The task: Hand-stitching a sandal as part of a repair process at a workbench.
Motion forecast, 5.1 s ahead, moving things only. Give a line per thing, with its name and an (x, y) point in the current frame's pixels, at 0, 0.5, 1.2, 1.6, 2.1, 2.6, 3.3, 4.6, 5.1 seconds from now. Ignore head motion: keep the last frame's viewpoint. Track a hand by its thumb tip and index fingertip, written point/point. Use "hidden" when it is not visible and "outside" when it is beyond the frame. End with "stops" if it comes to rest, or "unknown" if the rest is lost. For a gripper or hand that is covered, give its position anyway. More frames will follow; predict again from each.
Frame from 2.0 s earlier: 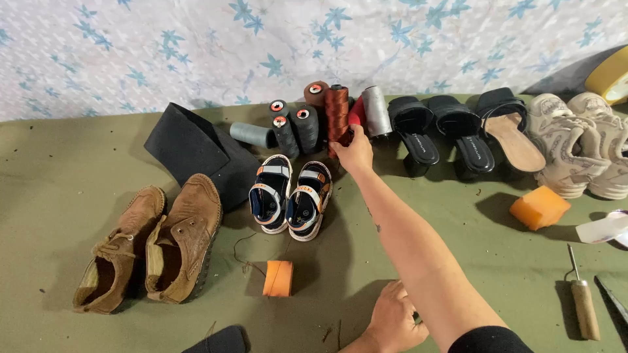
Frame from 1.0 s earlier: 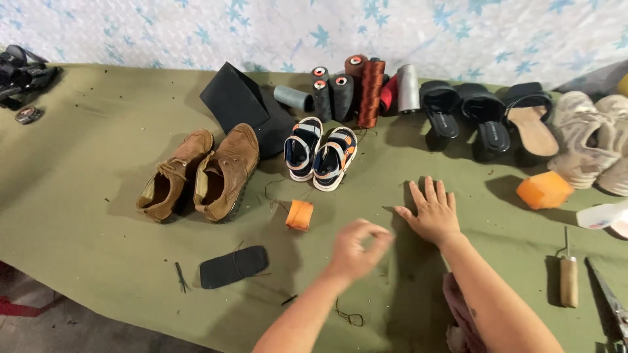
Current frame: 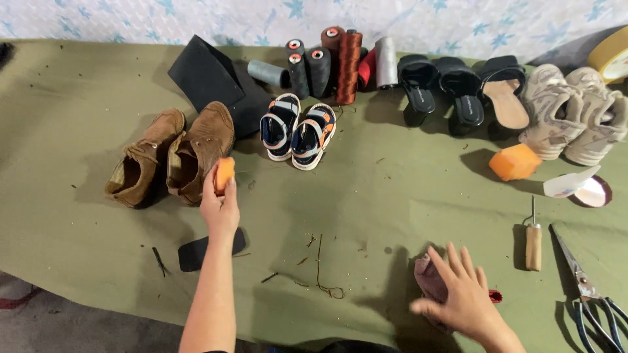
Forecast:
small orange wax block: (225, 174) (243, 202) stops
pink cloth rag: (430, 278) (449, 192) (410, 199) (459, 134) (419, 136) (372, 141) (286, 242) (380, 179) (288, 252)
black oval rubber sole piece: (204, 251) (204, 251) (204, 251) (204, 251) (204, 251) (204, 251) (204, 251) (220, 245) (239, 191)
left hand: (230, 180)/(218, 165) (263, 230)/(236, 209) (332, 297)/(314, 260) (332, 297)/(314, 263) (331, 298)/(315, 263) (331, 292)/(323, 269) (299, 286)/(300, 282) (238, 259)/(220, 232) (252, 199)/(229, 187)
right hand: (413, 307)/(431, 249) (435, 209)/(445, 195) (435, 216)/(413, 196) (463, 150)/(457, 127) (425, 148)/(421, 139) (377, 159)/(373, 143) (314, 260)/(275, 249) (380, 200)/(374, 180) (298, 268)/(286, 257)

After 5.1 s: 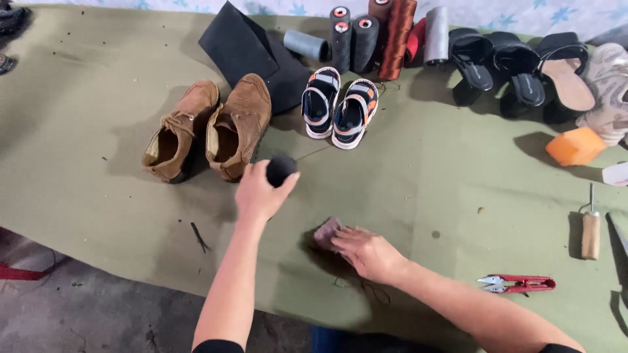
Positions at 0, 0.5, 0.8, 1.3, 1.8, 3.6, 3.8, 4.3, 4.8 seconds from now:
pink cloth rag: (329, 234) (373, 174) (346, 198) (313, 209) (419, 170) (317, 270) (331, 294) (337, 308) (319, 280)
black oval rubber sole piece: (280, 170) (260, 117) (296, 106) (287, 140) stops
tangled brown thread scraps: (361, 287) (361, 287) (361, 287) (361, 287) (361, 287) (353, 310) (351, 317) stops
left hand: (297, 178)/(271, 165) (276, 126)/(252, 103) (306, 117)/(289, 95) (226, 213)/(191, 212) (325, 256)/(314, 228) (329, 325)/(338, 310) (347, 308)/(364, 304) (348, 318)/(363, 309) (345, 316)/(370, 321)
right hand: (342, 251)/(331, 240) (375, 203)/(369, 187) (345, 215)/(343, 203) (323, 230)/(313, 219) (424, 190)/(418, 174) (330, 278)/(318, 276) (348, 292)/(332, 289) (366, 319)/(339, 316) (339, 294)/(324, 296)

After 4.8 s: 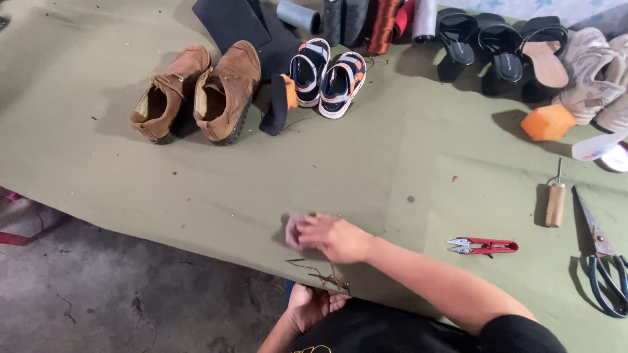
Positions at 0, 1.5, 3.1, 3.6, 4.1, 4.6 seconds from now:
pink cloth rag: (296, 230) (322, 261) (332, 220) (394, 155) (313, 244) (408, 234)
left hand: (322, 273)/(345, 279) (331, 288)/(343, 287) unknown
right hand: (314, 244)/(300, 246) (340, 285)/(320, 279) (363, 231)/(344, 219) (401, 175)/(394, 160) (323, 247)/(316, 252) (417, 224)/(408, 216)

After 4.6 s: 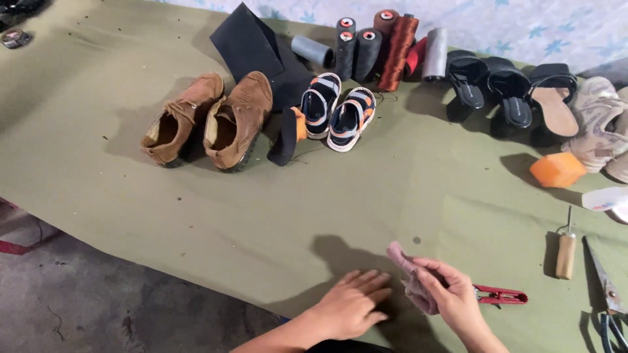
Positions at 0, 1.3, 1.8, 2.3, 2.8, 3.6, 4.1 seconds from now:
pink cloth rag: (412, 277) (453, 258) stops
child's navy and orange sandal: (351, 119) (359, 227) (369, 228) (363, 232) stops
long strand of brown thread: hidden (354, 145) (354, 145) (356, 144) (370, 153) (409, 205) (444, 217)
left hand: (388, 317)/(389, 291) (353, 252)/(353, 238) (361, 251)/(359, 243) (323, 170)/(322, 172) (347, 233)/(345, 239) (314, 208)/(316, 209) (351, 174)/(350, 181)
right hand: (422, 271)/(414, 261) (493, 301)/(497, 279) (474, 303)/(476, 285) (476, 302)/(479, 287) (481, 277)/(482, 268) (511, 211)/(511, 207) (552, 232)/(548, 228)

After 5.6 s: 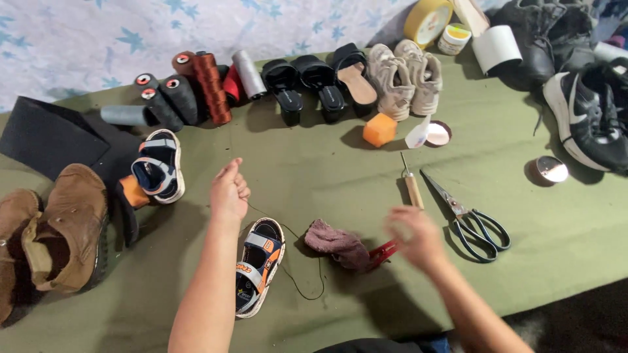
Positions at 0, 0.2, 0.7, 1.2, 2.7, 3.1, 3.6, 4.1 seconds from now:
red thread snips: (383, 253) (383, 253) (380, 257) (386, 175) (234, 115) (322, 189) (356, 216) (356, 216)
long strand of brown thread: (289, 267) (289, 264) (288, 266) (291, 261) (282, 251) (290, 230) (323, 249) (326, 274)
left hand: (235, 161)/(240, 159) (238, 166)/(243, 165) (243, 173)/(246, 170) (250, 179)/(253, 175) (251, 187)/(261, 185) (253, 186)/(259, 184) (316, 251)/(316, 256) (321, 273)/(329, 270)
right hand: (391, 228)/(388, 222) (428, 222)/(430, 220) (383, 263)/(376, 250) (387, 180)/(379, 161) (239, 123)/(246, 124) (318, 194)/(321, 184) (337, 218)/(337, 229) (326, 274)/(319, 262)

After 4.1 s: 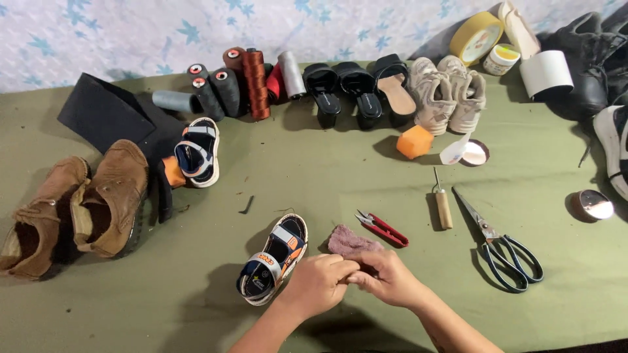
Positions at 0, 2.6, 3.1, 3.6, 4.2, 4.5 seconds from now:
child's navy and orange sandal: (273, 259) (273, 259) (273, 259) (277, 254) (318, 229) (316, 232)
long strand of brown thread: (347, 278) (299, 256) (295, 298) (318, 296) stops
left hand: (343, 276)/(352, 275) (92, 284)/(95, 281) (118, 317)/(123, 315) (235, 293)/(232, 282) (287, 271)/(270, 245) (316, 267)/(280, 224)

